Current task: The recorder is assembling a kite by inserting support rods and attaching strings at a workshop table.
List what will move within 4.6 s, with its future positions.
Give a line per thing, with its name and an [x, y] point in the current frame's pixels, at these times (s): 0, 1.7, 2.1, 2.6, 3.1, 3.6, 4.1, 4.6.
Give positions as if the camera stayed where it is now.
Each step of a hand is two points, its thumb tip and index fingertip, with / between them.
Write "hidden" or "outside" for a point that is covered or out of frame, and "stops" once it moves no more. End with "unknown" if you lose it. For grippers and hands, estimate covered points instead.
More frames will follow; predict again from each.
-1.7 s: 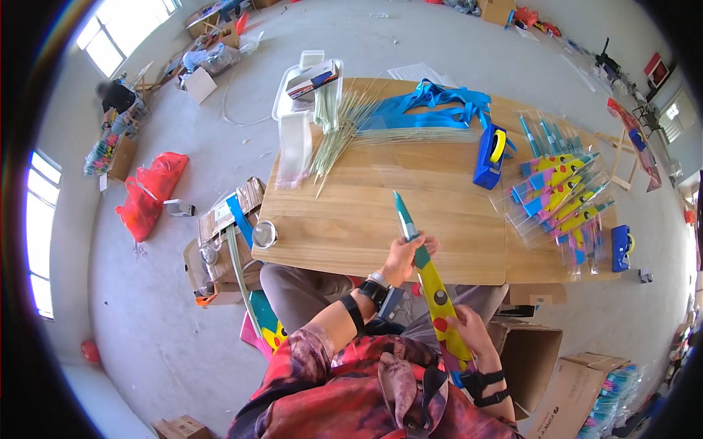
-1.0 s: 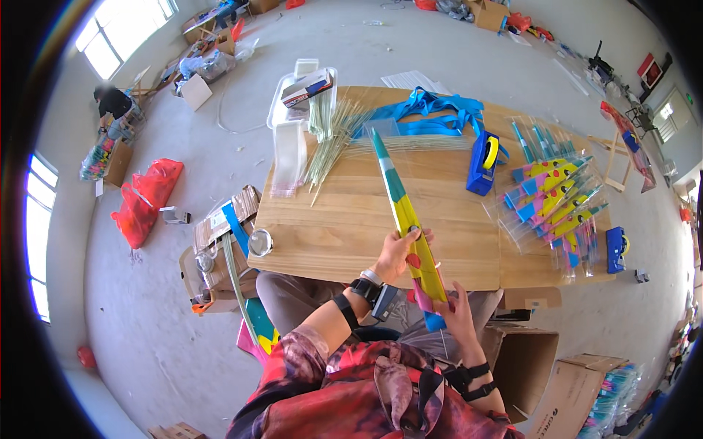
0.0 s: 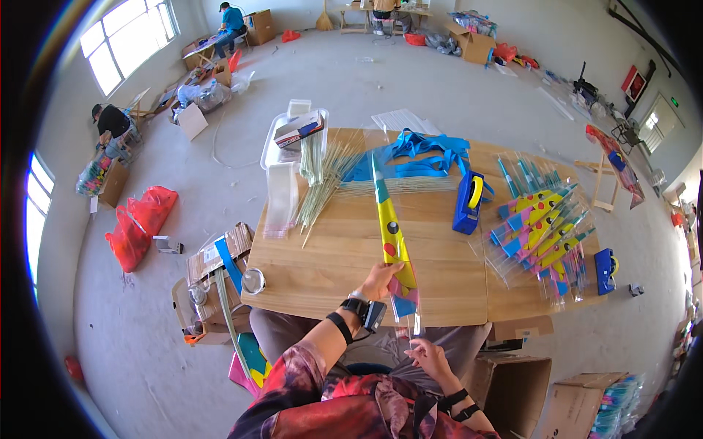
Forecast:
rolled Pikachu kite in clear sleeve: [392, 236] [379, 241] stops
left hand: [403, 263]/[407, 262] [388, 349]/[387, 342] [390, 348]/[386, 344] [385, 347]/[382, 340] [386, 347]/[380, 341] [340, 363]/[340, 357] [339, 341]/[341, 328] [365, 344]/[369, 333]
right hand: [407, 352]/[411, 341] [394, 337]/[393, 330] [391, 334]/[391, 328] [388, 334]/[390, 327] [388, 334]/[389, 326] [396, 332]/[398, 324] [405, 334]/[408, 325] [398, 339]/[396, 335]

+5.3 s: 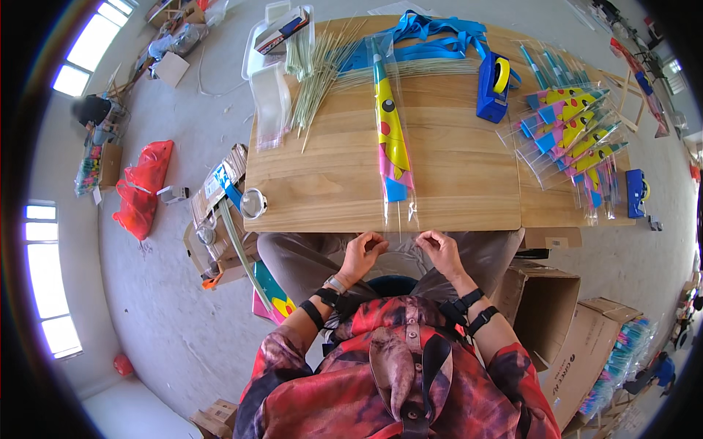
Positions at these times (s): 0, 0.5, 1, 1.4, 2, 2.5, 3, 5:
rolled Pikachu kite in clear sleeve: [390, 132] [390, 132] [390, 133] [388, 138] [397, 149] [532, 127] [562, 121] hidden
Pikachu kite sheet: [271, 296] [271, 296] [271, 296] [271, 296] [271, 296] [271, 296] [271, 296] [310, 301]
left hand: [385, 246]/[383, 244] [385, 239]/[386, 242] [385, 242]/[384, 244] [393, 243]/[392, 247] [403, 244]/[406, 231] [427, 246]/[423, 208] [393, 241]/[390, 218] [296, 340]/[293, 343]
right hand: [419, 240]/[419, 240] [418, 234]/[419, 239] [418, 237]/[420, 241] [407, 243]/[408, 247] [404, 262]/[402, 260] [450, 234]/[448, 224] [509, 168]/[496, 174] [450, 181]/[456, 181]

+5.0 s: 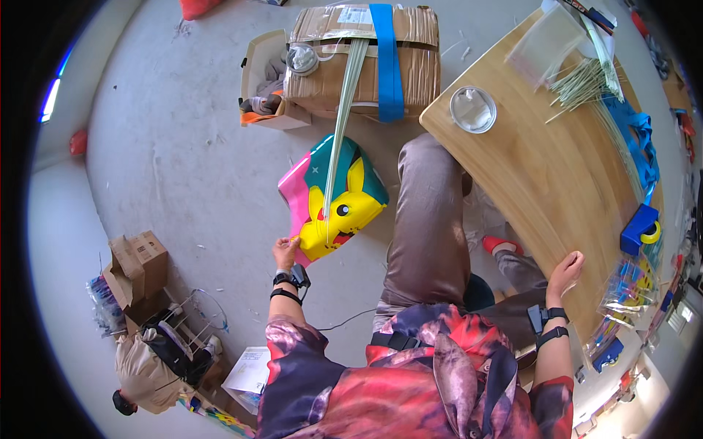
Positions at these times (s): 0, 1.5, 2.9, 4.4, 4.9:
Pikachu kite sheet: [334, 203] [315, 187] [579, 246] [570, 213] [576, 217]
left hand: [297, 238]/[290, 238] [241, 192]/[238, 190] [514, 250]/[522, 247] [546, 289]/[553, 283] [535, 288]/[542, 276]
right hand: [573, 252]/[573, 253] [565, 249]/[563, 249] [566, 294]/[561, 286] [521, 282]/[515, 272] [534, 300]/[546, 300]

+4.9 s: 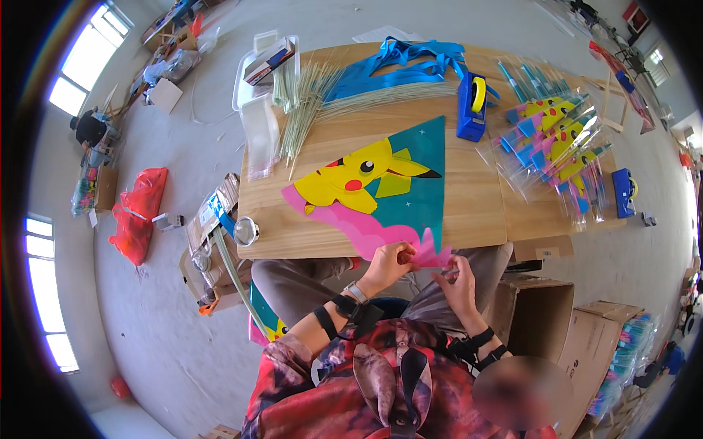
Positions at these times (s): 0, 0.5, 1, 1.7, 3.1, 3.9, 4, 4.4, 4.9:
left hand: [416, 266]/[413, 252] [376, 213]/[364, 215] [354, 115]/[343, 109] [362, 147]/[378, 99] [377, 231]/[372, 209] [393, 235]/[389, 209] [387, 235]/[382, 210] [373, 236]/[371, 213] [381, 232]/[376, 208]
right hand: [435, 271]/[449, 259] [426, 293]/[425, 291] [391, 306]/[387, 299] [383, 301]/[382, 296] [413, 231]/[401, 212] [415, 231]/[403, 208] [410, 229]/[401, 208] [439, 224]/[444, 199] [422, 225]/[432, 196]

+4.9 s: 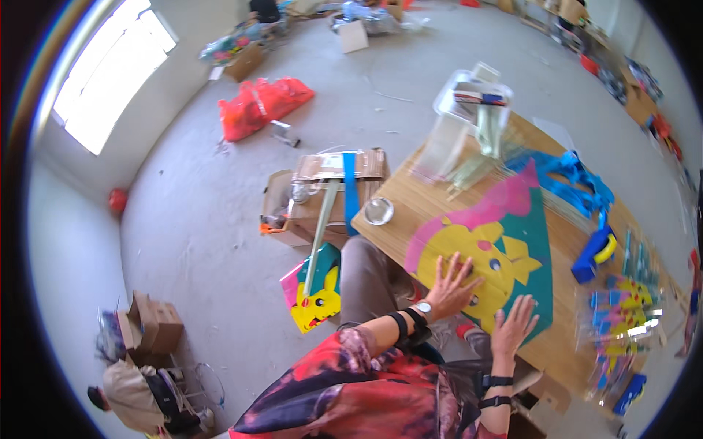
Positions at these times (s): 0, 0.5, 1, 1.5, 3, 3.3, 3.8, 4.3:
left hand: [470, 296]/[482, 276] [474, 297]/[483, 275] [479, 300]/[490, 276] [476, 299]/[481, 270] [505, 313]/[510, 279] [461, 293]/[466, 256] [420, 264]/[412, 225] [419, 261]/[411, 224]
right hand: [500, 313]/[523, 297] [532, 316]/[551, 315] [496, 302]/[511, 286] [496, 302]/[511, 287] [487, 309]/[503, 290] [489, 310]/[506, 291] [486, 309]/[508, 291] [525, 323]/[550, 317]

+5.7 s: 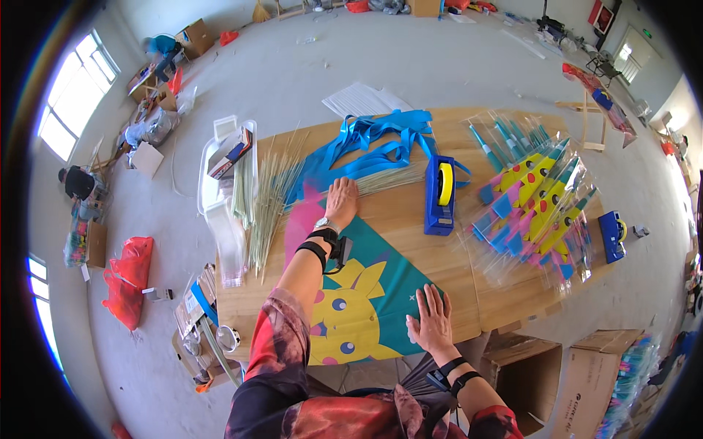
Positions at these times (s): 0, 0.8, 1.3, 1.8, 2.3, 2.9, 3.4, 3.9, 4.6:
thin kite support rod: hidden [374, 298] [380, 313] [382, 311] [379, 312] [376, 308] [375, 311] [371, 314] [377, 312]
left hand: [352, 193]/[353, 189] [352, 307]/[345, 307] [370, 319]/[367, 316] [373, 316]/[370, 314] [373, 315]/[371, 312] [364, 313]/[363, 309] [360, 316]/[359, 309] [349, 343]/[348, 328] [372, 317]/[371, 313]
right hand: [410, 317]/[420, 290] [446, 303]/[454, 284] [448, 309]/[454, 292] [446, 310]/[451, 293] [443, 310]/[443, 294] [442, 310]/[442, 293] [442, 310]/[443, 293] [445, 310]/[445, 293] [450, 309]/[448, 293]

